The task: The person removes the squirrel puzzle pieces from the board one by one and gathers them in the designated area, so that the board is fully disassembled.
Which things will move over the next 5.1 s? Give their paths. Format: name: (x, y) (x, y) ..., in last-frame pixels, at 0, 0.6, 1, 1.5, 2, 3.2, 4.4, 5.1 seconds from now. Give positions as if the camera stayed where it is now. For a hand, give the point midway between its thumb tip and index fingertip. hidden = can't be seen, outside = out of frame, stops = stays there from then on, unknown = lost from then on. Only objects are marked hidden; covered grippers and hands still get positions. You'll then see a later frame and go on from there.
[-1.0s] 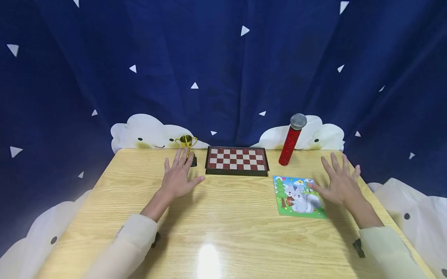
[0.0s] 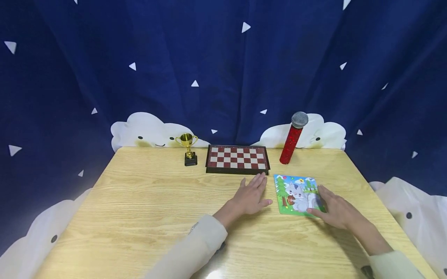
squirrel puzzle board: (298, 195) (298, 195) (296, 197) (283, 200) (264, 200) (249, 200) stops
puzzle piece with sky and small trees: (309, 184) (310, 185) (307, 187) (295, 189) (277, 189) (262, 189) stops
puzzle piece with sky and squirrel ears: (296, 184) (296, 184) (293, 185) (281, 188) (264, 188) (248, 188) hidden hidden
puzzle piece with green treetop: (282, 183) (283, 183) (280, 184) (268, 188) (250, 187) (235, 188) hidden hidden
puzzle piece with white squirrel tail: (312, 196) (312, 197) (309, 199) (297, 201) (278, 200) (262, 201) hidden hidden
puzzle piece with squirrel face: (297, 194) (297, 194) (295, 196) (282, 198) (264, 198) (248, 199) hidden hidden
left hand: (270, 189) (291, 210) unknown
right hand: (314, 198) (312, 209) (308, 212) (296, 216) (279, 217) (263, 215) (256, 213) (257, 214)

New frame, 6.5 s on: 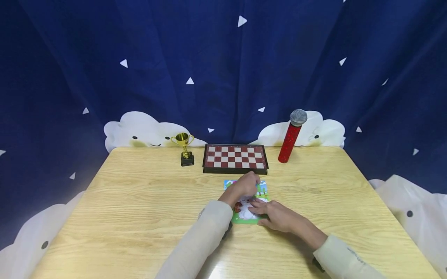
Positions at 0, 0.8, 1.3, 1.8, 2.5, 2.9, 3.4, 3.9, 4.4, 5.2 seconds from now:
puzzle piece with sky and small trees: (261, 189) (261, 189) (260, 188) (259, 187) (216, 184) (205, 187) stops
left hand: (258, 186) (260, 182) (262, 180) (258, 175) (219, 175) (208, 179) (210, 183) (213, 182) (233, 182) (252, 185)

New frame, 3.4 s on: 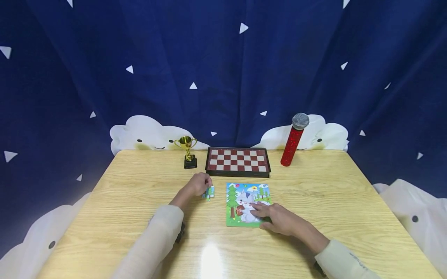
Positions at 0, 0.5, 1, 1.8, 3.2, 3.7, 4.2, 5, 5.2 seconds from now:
puzzle piece with sky and squirrel ears: (248, 191) (248, 191) (248, 191) (248, 191) (249, 190) (247, 189) (220, 186) (191, 191) (192, 192)
left hand: (213, 185) (216, 184) (235, 184) (254, 188) (252, 184) (248, 182) (224, 180) (195, 184) (194, 186)

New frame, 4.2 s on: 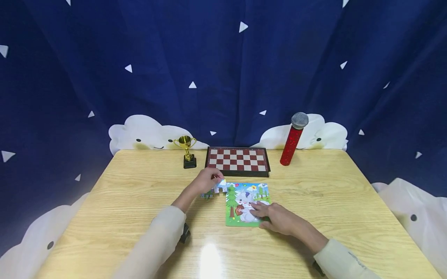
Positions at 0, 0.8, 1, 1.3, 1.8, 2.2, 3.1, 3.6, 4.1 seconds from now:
puzzle piece with sky and squirrel ears: (220, 186) (191, 190) stops
left hand: (224, 180) (195, 184) (194, 186) (194, 186) (203, 183) (224, 187) (239, 195) (239, 198) (241, 190)

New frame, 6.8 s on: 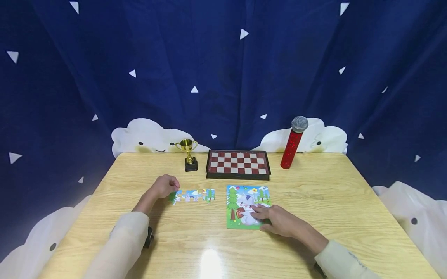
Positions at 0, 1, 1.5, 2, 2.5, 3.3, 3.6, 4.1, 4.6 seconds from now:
puzzle piece with white squirrel tail: hidden (262, 208) (262, 208) (262, 208) (262, 208) (262, 207) (262, 207) (262, 206) (240, 197)
left hand: (180, 189) (218, 188) (248, 196) (258, 200) (258, 201) (259, 199) (261, 198) (262, 197) (241, 190)
right hand: (257, 221) (267, 220) (270, 221) stops

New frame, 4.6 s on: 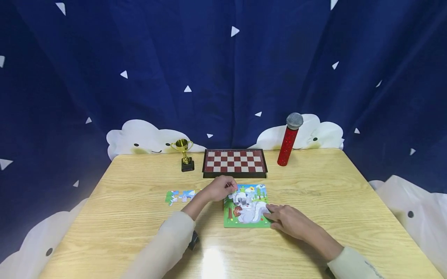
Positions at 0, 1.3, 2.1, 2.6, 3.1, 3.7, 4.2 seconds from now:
puzzle piece with white squirrel tail: (237, 196) (205, 211) (201, 213) stops
left hand: (238, 189) (206, 205) (219, 199) (239, 197) (247, 195) stops

